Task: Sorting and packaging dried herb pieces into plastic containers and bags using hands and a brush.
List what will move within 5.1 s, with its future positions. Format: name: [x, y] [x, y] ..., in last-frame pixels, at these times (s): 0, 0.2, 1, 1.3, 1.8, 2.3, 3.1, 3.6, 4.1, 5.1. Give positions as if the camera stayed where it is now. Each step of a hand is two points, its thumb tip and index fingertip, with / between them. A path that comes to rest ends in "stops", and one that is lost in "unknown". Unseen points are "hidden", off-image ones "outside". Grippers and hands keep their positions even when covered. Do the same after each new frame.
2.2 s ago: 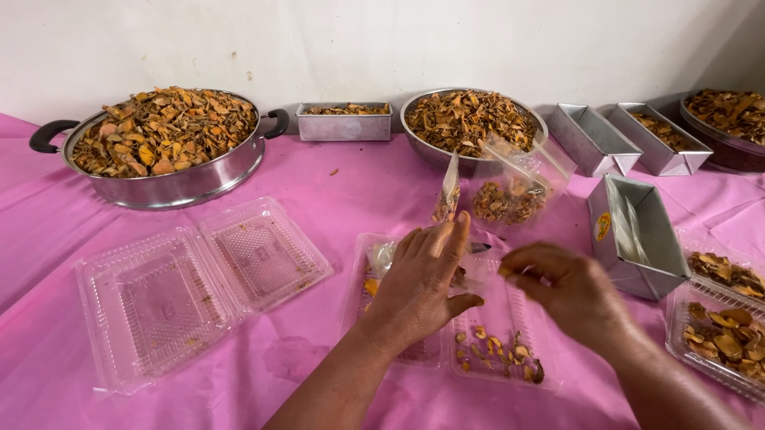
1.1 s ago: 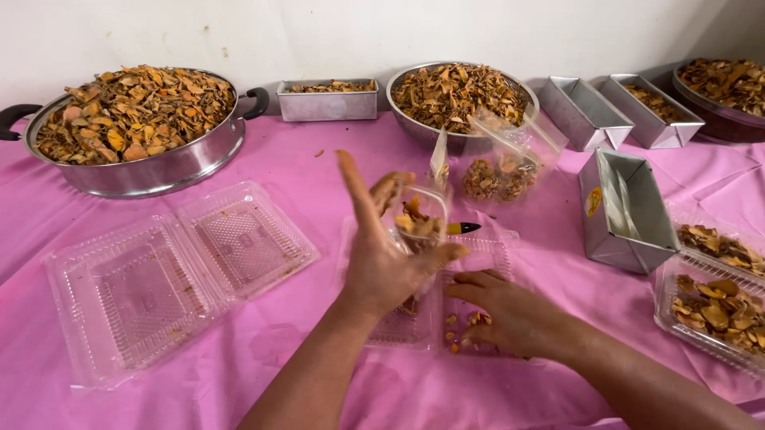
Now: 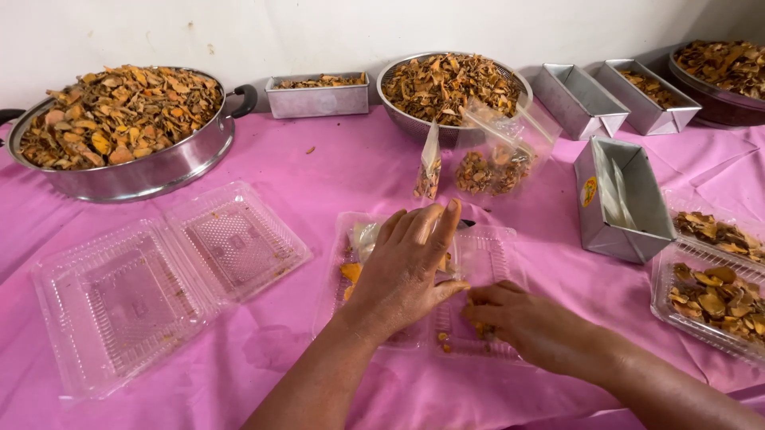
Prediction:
small clear zip bag of herb pieces: [446, 260] [448, 258] [444, 249] [436, 241] [369, 203] [422, 224] [439, 245] [436, 240] [433, 230] [441, 241]
small dried herb bits: [483, 327] [472, 334] [453, 242] [443, 240] hidden hidden hidden hidden hidden hidden
left hand: [462, 287]/[457, 205] [466, 291]/[460, 203] [475, 279]/[429, 185] [473, 272]/[390, 169] [386, 196]/[282, 165] [463, 258]/[396, 183] [468, 275]/[433, 194] [480, 274]/[396, 187] [475, 265]/[386, 178] [476, 275]/[424, 193]
right hand: [504, 323]/[461, 316] [476, 328]/[464, 330] [456, 246]/[443, 225] [459, 225]/[451, 219] [484, 338]/[472, 329] [485, 324]/[471, 330] [485, 321]/[482, 326] [475, 229]/[464, 218] [479, 332]/[479, 343] [482, 316]/[490, 321]

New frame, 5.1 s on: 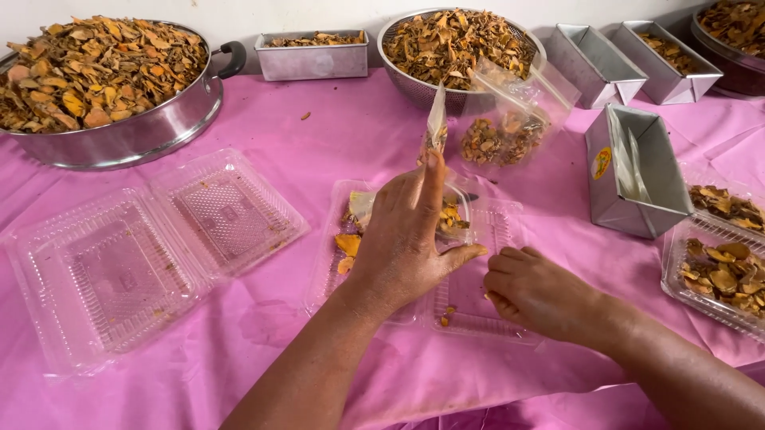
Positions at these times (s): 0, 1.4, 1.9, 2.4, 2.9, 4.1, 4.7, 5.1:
small clear zip bag of herb pieces: [449, 215] [450, 213] [451, 214] [452, 216] [451, 218] [445, 211] [448, 206] [442, 177]
left hand: [484, 250]/[435, 161] [485, 247]/[429, 161] [487, 248]/[432, 159] [485, 248]/[434, 159] [481, 253]/[436, 159] [488, 247]/[414, 151] [494, 246]/[399, 142] [475, 222]/[366, 115]
right hand: [488, 292]/[496, 298] [507, 306]/[519, 315] [495, 295]/[496, 304] [452, 326]/[435, 329] [481, 281]/[472, 281] [454, 331]/[456, 338] [479, 202]/[463, 180] [485, 181]/[474, 173]

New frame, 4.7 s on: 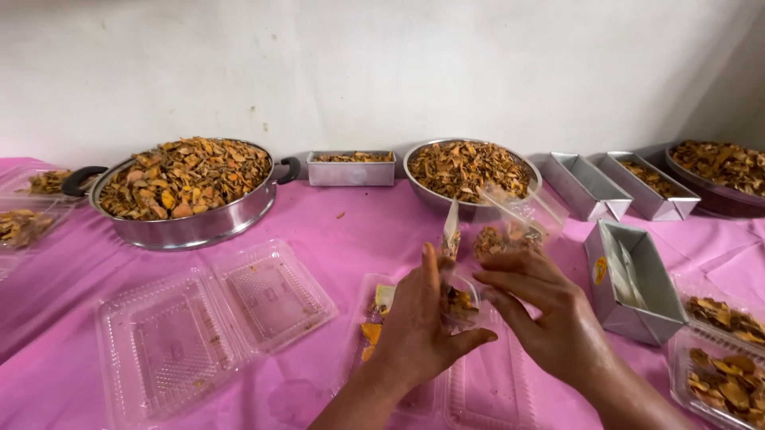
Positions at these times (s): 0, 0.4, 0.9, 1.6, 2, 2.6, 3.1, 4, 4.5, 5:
small clear zip bag of herb pieces: [460, 299] [456, 275] [462, 313] [462, 302] [468, 296] [471, 315] [474, 314] [468, 307] [472, 306] [477, 304]
left hand: [499, 335]/[425, 250] [483, 314]/[400, 227] [445, 285]/[459, 279] [437, 269]/[448, 259] [439, 274]/[452, 266] [458, 284]/[461, 284] [461, 286]/[463, 286] [444, 278]/[450, 272] [450, 282]/[454, 277] [454, 284]/[457, 279]
right hand: [485, 297]/[472, 278] [490, 280]/[482, 273] [497, 321]/[471, 301] [491, 272]/[500, 276] [494, 267]/[497, 265] [481, 286]/[486, 253] [485, 291]/[473, 283] [498, 281]/[486, 272] [498, 285]/[485, 270] [495, 289]/[484, 278]

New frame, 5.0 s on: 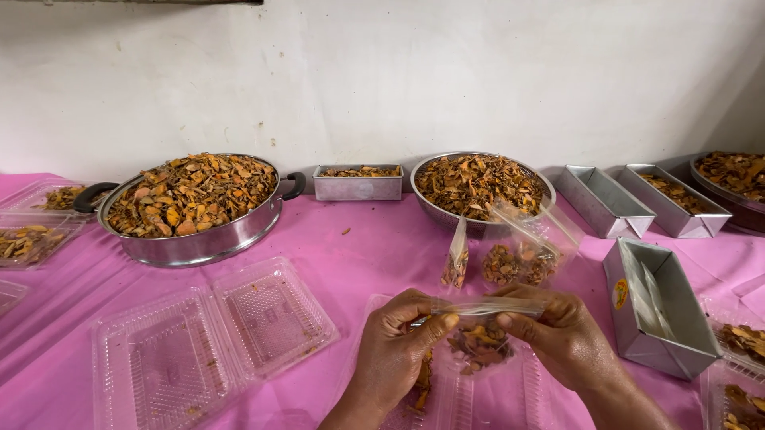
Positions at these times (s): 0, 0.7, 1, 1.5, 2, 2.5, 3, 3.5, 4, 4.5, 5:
small clear zip bag of herb pieces: [480, 338] [483, 349] [480, 355] [467, 344] [453, 321] [411, 298] [403, 287] [446, 279] [456, 290] [450, 302] [439, 293]
left hand: [454, 316]/[458, 310] [467, 329]/[459, 333] [473, 332]/[480, 320] [458, 321]/[459, 319] [414, 291]/[418, 291] [362, 278]/[369, 273] [354, 284]/[363, 271] [391, 303]/[398, 276] [459, 309]/[452, 266] [473, 336]/[457, 300] [470, 326]/[466, 310]
right hand: [500, 320]/[488, 307] [492, 334]/[483, 326] [485, 337]/[477, 330] [492, 325]/[469, 316] [495, 324]/[472, 284] [494, 305]/[477, 301] [461, 340]/[449, 323] [498, 307]/[497, 305] [492, 315]/[498, 306] [488, 313]/[494, 311] [487, 312]/[494, 304]

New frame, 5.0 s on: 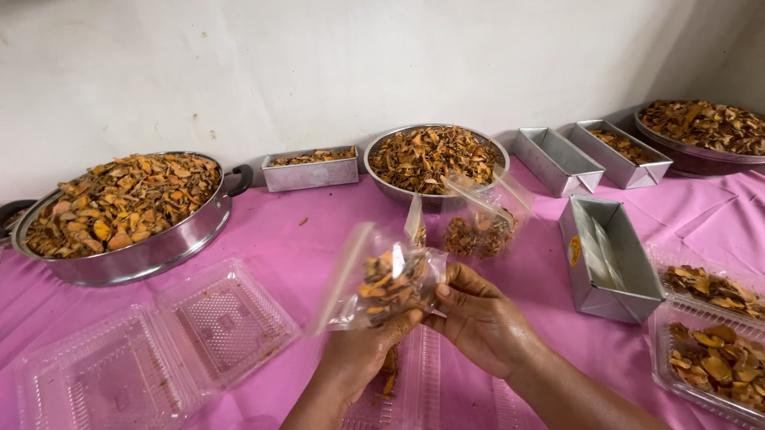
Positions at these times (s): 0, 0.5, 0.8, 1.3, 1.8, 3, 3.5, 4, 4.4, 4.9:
small clear zip bag of herb pieces: [382, 282] [405, 250] [442, 274] [581, 190] [525, 219] [518, 220] stops
yellow-handled brush: hidden hidden [388, 310] [388, 310] [388, 310] [400, 306] [403, 321] [428, 307] [431, 316] [407, 340]
clear plastic clamshell container: [426, 368] [426, 368] [426, 368] [426, 368] [412, 378] [435, 364] [453, 362] stops
left hand: [421, 310]/[419, 292] [407, 302]/[423, 298] [417, 314]/[429, 328] [378, 298]/[372, 261] [355, 306]/[350, 284] [341, 348]/[336, 308] [349, 354]/[344, 309] [342, 350]/[353, 303] [356, 358]/[353, 309] [351, 356]/[350, 310]
right hand: [440, 291]/[446, 282] [443, 288]/[435, 286] [481, 278]/[467, 264] [610, 194]/[601, 200] [528, 230]/[553, 214] [439, 294]/[443, 275] [431, 313]/[430, 299] [451, 298]/[452, 298] [448, 308]/[448, 305] [428, 333]/[421, 334]

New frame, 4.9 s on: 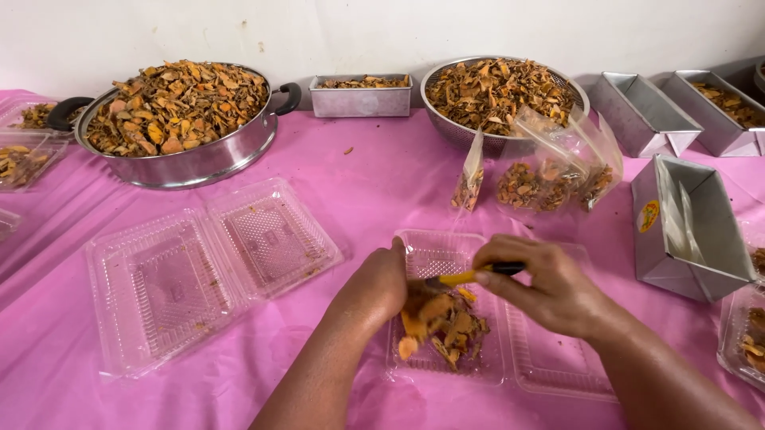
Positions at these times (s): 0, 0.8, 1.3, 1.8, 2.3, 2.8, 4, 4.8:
yellow-handled brush: [461, 277] [484, 277] [475, 302] [475, 302] [481, 300] [490, 258] [548, 218] [486, 218]
dried herb slice: hidden hidden hidden hidden hidden hidden [440, 245] [461, 268]
left hand: [393, 286]/[394, 243] [377, 280]/[398, 240] [396, 262]/[396, 232] [411, 260]/[425, 238] [419, 329]/[429, 325] [421, 329]/[428, 330] [425, 247]/[431, 241] [446, 257]/[446, 224]
right hand: [479, 275]/[470, 274] [529, 303]/[504, 255] outside/[118, 251] outside/[565, 380] [500, 305]/[486, 279] [507, 251]/[505, 238] [550, 236]/[550, 223] [489, 268]/[481, 253]

